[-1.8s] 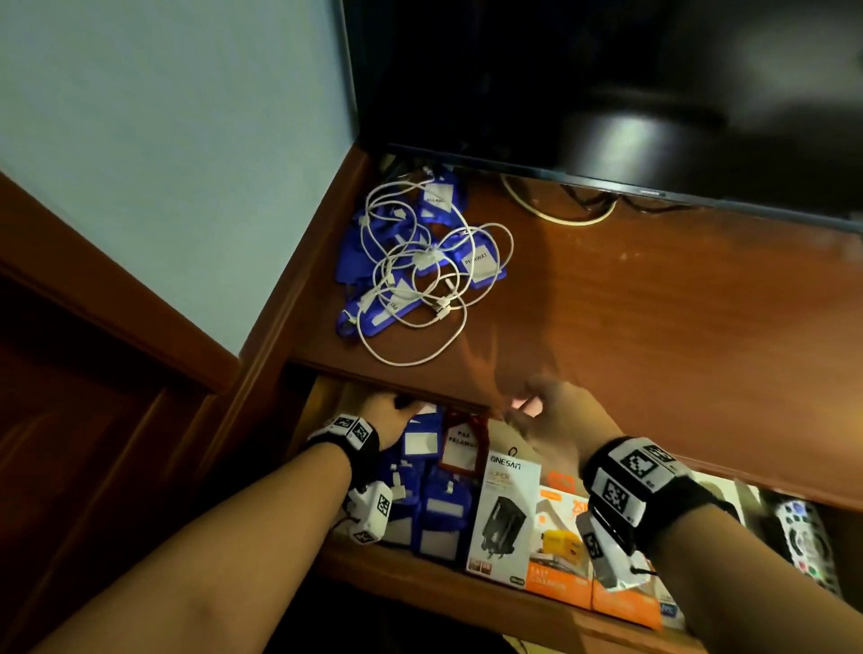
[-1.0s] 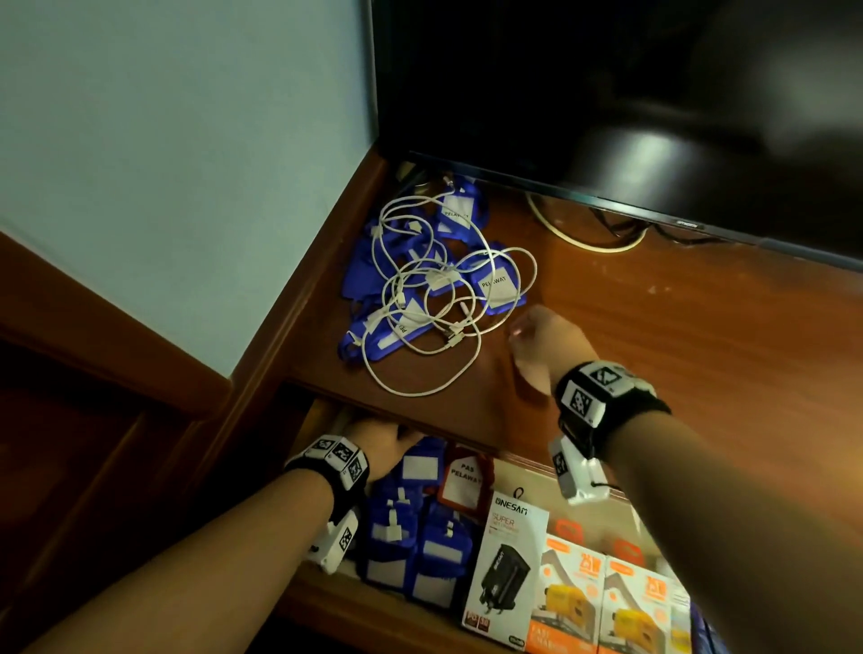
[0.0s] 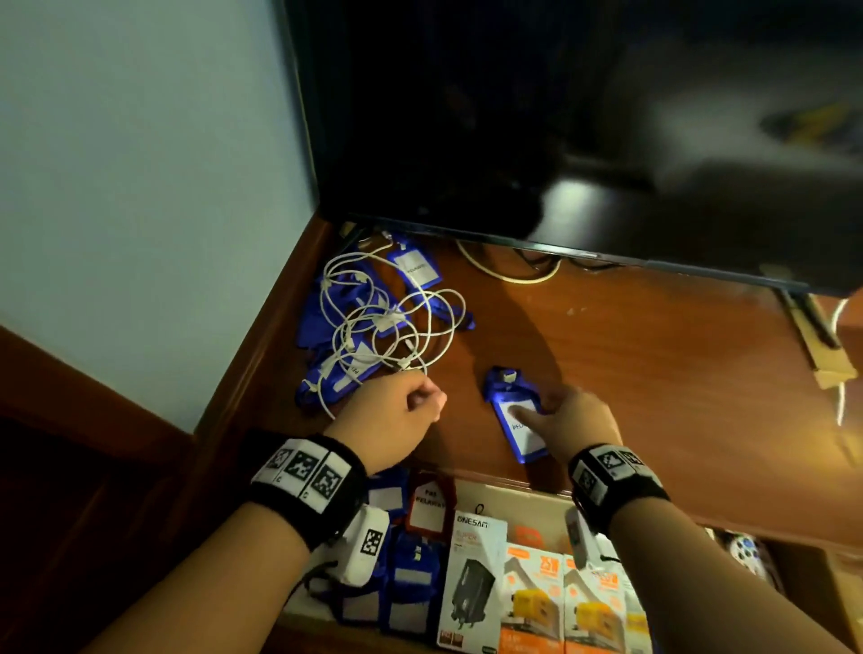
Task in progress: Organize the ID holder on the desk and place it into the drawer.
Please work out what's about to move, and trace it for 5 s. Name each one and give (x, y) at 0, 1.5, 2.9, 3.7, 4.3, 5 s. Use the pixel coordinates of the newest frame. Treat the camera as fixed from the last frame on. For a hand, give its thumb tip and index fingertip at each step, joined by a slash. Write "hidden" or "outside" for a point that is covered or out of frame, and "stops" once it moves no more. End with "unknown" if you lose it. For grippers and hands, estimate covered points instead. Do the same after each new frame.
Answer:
blue ID holder with lanyard: (520, 421) (860, 124) (569, 324) (512, 411) (599, 297) (514, 365)
left hand: (443, 394)/(440, 407) (473, 355)/(459, 391) (539, 141)/(506, 170) (561, 226)/(509, 250) (497, 346)/(508, 329) (458, 352)/(510, 347)
right hand: (511, 413)/(541, 417) (839, 152)/outside (618, 325)/(625, 317) (536, 388)/(533, 380) (605, 308)/(620, 310) (555, 360)/(549, 339)

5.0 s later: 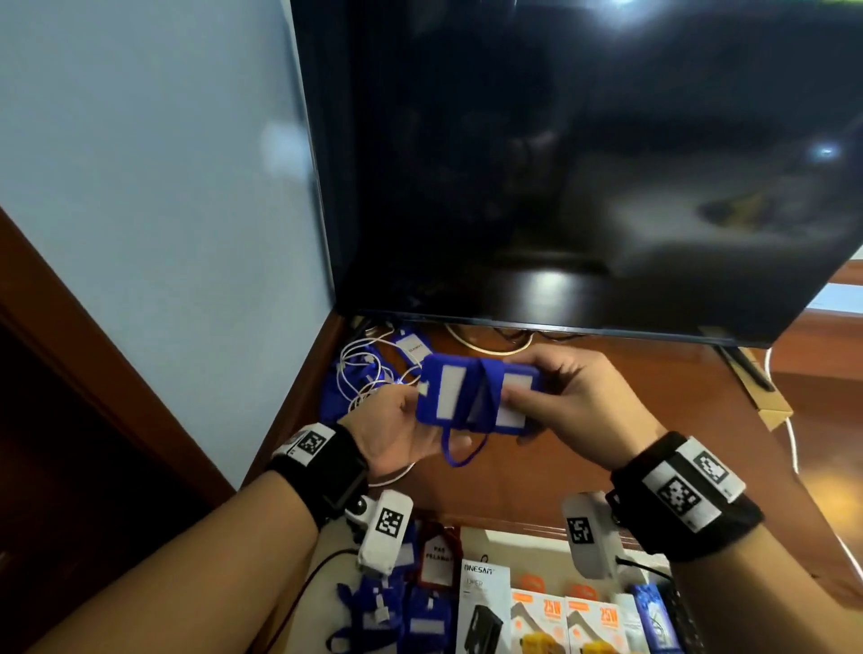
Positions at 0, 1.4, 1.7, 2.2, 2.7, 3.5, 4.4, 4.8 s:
blue ID holder with lanyard: (401, 551) (401, 551) (401, 551) (401, 551) (401, 551) (401, 551) (401, 551) (366, 529)
blue ID holder with lanyard: (479, 395) (419, 535) (405, 569) (402, 559) (403, 552) (388, 536) stops
blue ID holder with lanyard: (413, 348) (413, 348) (413, 348) (413, 348) (413, 348) (415, 348) (519, 463) (518, 481)
left hand: (446, 395)/(483, 392) (411, 503)/(414, 478) (398, 558)/(426, 539) (402, 540)/(405, 519) (401, 538)/(396, 521) (346, 445)/(346, 438) (353, 549)/(346, 548) (360, 540)/(341, 510)
right hand: (503, 390)/(497, 376) (436, 531)/(450, 534) (467, 541)/(471, 540) (477, 545)/(472, 541) (432, 466)/(429, 466) (455, 380)/(421, 363) (503, 486)/(539, 469) (518, 487)/(530, 473)

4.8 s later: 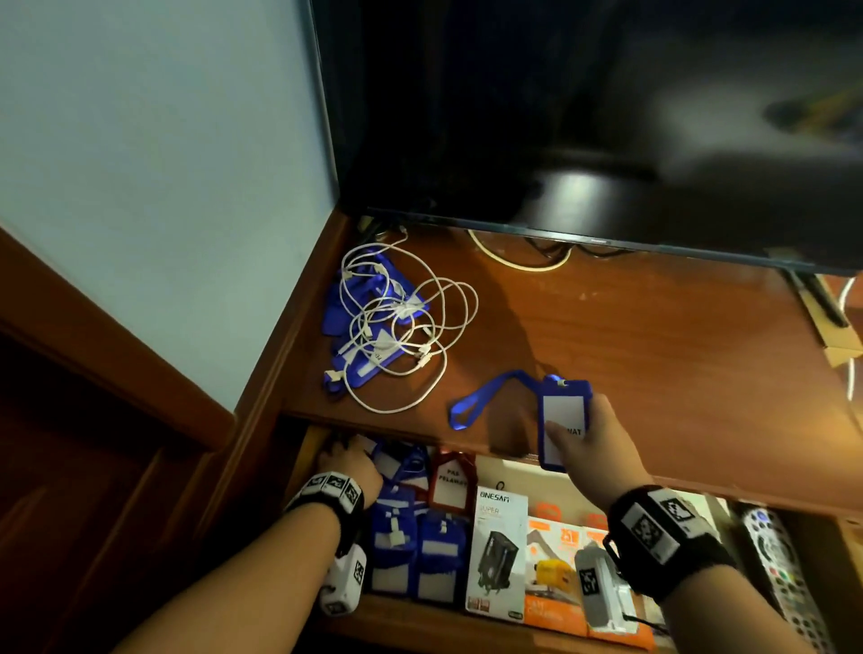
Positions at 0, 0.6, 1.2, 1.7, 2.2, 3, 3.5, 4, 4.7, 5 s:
blue ID holder with lanyard: (409, 467) (409, 467) (411, 475) (429, 478) (440, 492) stops
blue ID holder with lanyard: (564, 423) (566, 444) (561, 442) (559, 443) (587, 415) (641, 394) (716, 306) (626, 362) (474, 519) (457, 535)
left hand: (370, 462)/(349, 431) (377, 441)/(370, 450) (409, 444)/(403, 455) (418, 449)/(413, 459) (464, 398)/(518, 329) (635, 285)/(590, 311) (620, 412)/(577, 440) (535, 366)/(516, 408) (460, 470)/(452, 482) (451, 490)/(438, 495)
right hand: (552, 423)/(568, 409) (555, 446)/(567, 431) (551, 445)/(559, 427) (547, 447)/(551, 427) (566, 432)/(572, 413) (611, 370)/(609, 360) (689, 295)/(706, 306) (639, 352)/(635, 357) (467, 508)/(485, 507) (462, 535)/(477, 545)

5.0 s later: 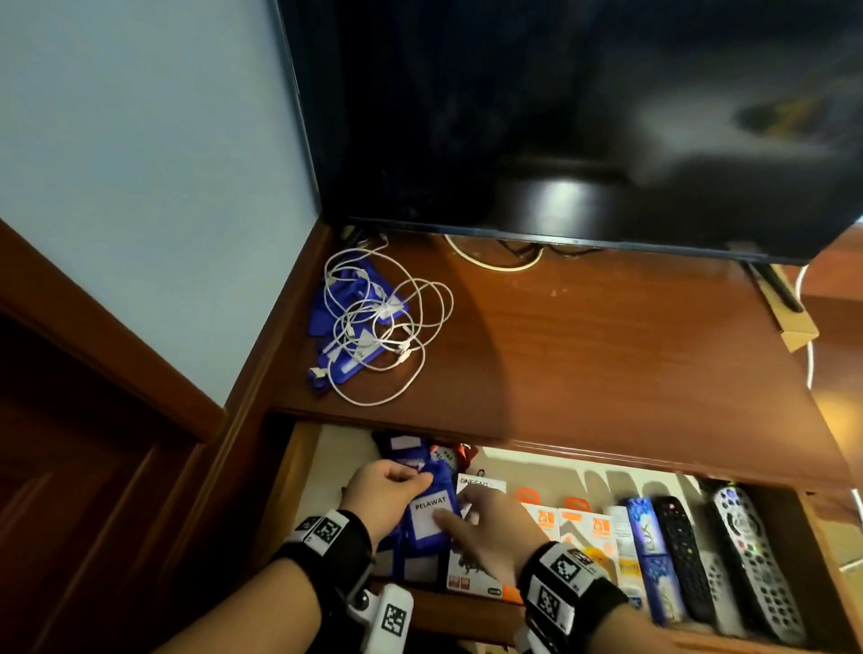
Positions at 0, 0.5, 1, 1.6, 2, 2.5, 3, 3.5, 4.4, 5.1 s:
blue ID holder with lanyard: (406, 446) hidden hidden (397, 468) (392, 465) stops
blue ID holder with lanyard: (430, 510) (436, 479) stops
blue ID holder with lanyard: (353, 356) (353, 356) (353, 356) (353, 356) (353, 356) (346, 344) (358, 367) (386, 321) (447, 167) (491, 151)
tangled white cable: (382, 325) (382, 325) (382, 325) (382, 325) (382, 325) (382, 325) (382, 325) (382, 325) (382, 316) (314, 279)
left hand: (429, 473)/(417, 479) (428, 449)/(417, 445) (434, 457)/(418, 444) (406, 451)/(395, 444) (398, 455)/(383, 440) (331, 432)/(330, 441) (329, 376)/(316, 363) (339, 325)/(346, 325) (355, 297)/(354, 302) (464, 147)/(457, 164)
right hand: (434, 509)/(451, 519) (505, 481)/(507, 482) (488, 458)/(491, 450) (461, 417)/(457, 412) (436, 402)/(435, 397) (352, 367)/(337, 361) (366, 377)/(369, 373) (389, 279)/(393, 278) (470, 109)/(470, 122) outside

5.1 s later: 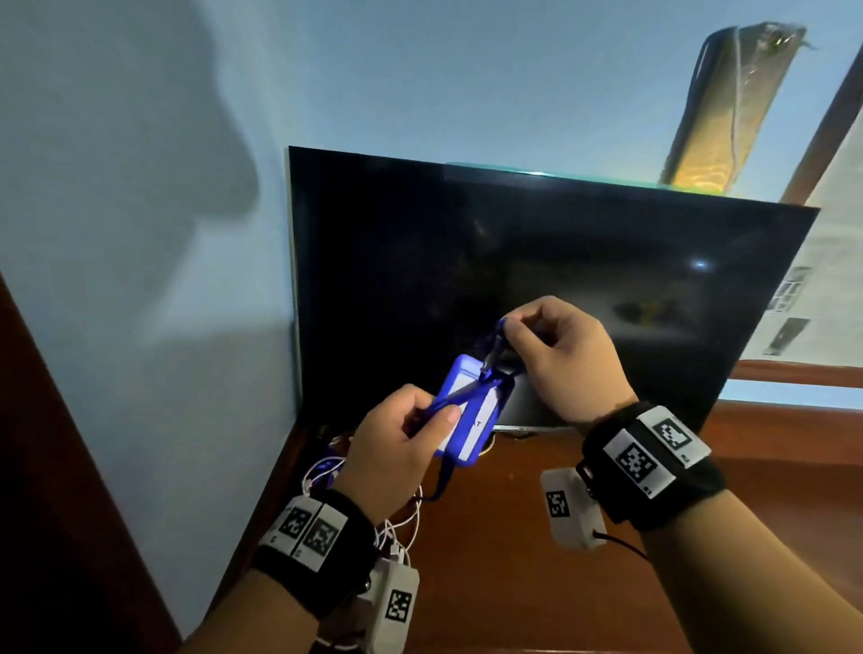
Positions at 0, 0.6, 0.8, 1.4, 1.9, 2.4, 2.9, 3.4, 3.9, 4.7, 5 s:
blue ID holder with lanyard: (469, 409) (496, 442) (517, 453) (560, 499) (551, 394) (575, 416) (566, 394) (501, 575) (475, 542) outside outside
left hand: (452, 407)/(447, 416) (461, 421)/(477, 436) (465, 439)/(477, 461) (437, 460)/(450, 433) (565, 470)/(535, 410) (622, 486)/(573, 505) (503, 467)/(479, 499) (502, 490)/(490, 504) (440, 590)/(448, 566) outside outside
right hand: (512, 322)/(507, 329) (505, 458)/(507, 479) (522, 466)/(531, 468) (574, 493)/(581, 496) (585, 408)/(585, 388) (566, 414)/(568, 395) (600, 423)/(615, 418) (527, 561)/(518, 543) (485, 560)/(507, 563) outside outside

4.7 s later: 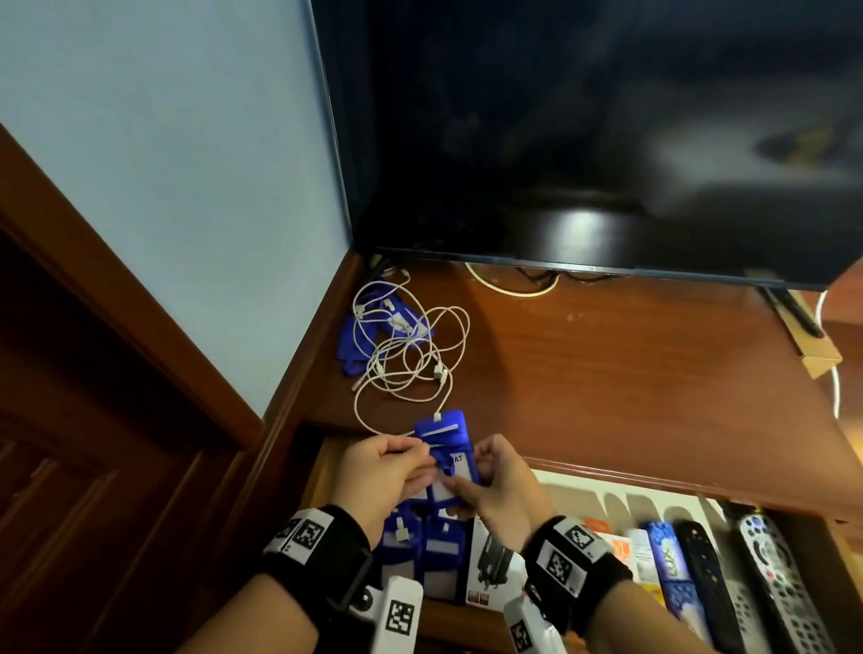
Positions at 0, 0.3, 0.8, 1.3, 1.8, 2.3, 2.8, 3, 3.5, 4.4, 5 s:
blue ID holder with lanyard: (446, 458) (438, 467) (412, 488) (418, 480) (416, 480) (408, 479) (408, 479) (408, 479) (408, 479) hidden hidden
blue ID holder with lanyard: (353, 340) (353, 340) (353, 340) (353, 340) (353, 340) (353, 340) (345, 353) (350, 369) (364, 398) (605, 102) (617, 57)
left hand: (426, 451)/(421, 446) (435, 461)/(408, 466) (409, 479)/(404, 488) (408, 462)/(409, 468) (413, 474)/(400, 463) (361, 457)/(360, 462) (308, 411)/(311, 418) (311, 395)/(314, 397) (328, 378)/(340, 373) (411, 212)/(418, 222) (531, 147)/(545, 158)
right hand: (449, 479)/(467, 463) (439, 484)/(459, 468) (458, 519)/(472, 495) (491, 528)/(496, 501) (477, 483)/(471, 462) (355, 358)/(350, 352) (326, 399)/(327, 376) (349, 450)/(340, 400) (374, 425)/(360, 415) (679, 21)/(670, 35) outside

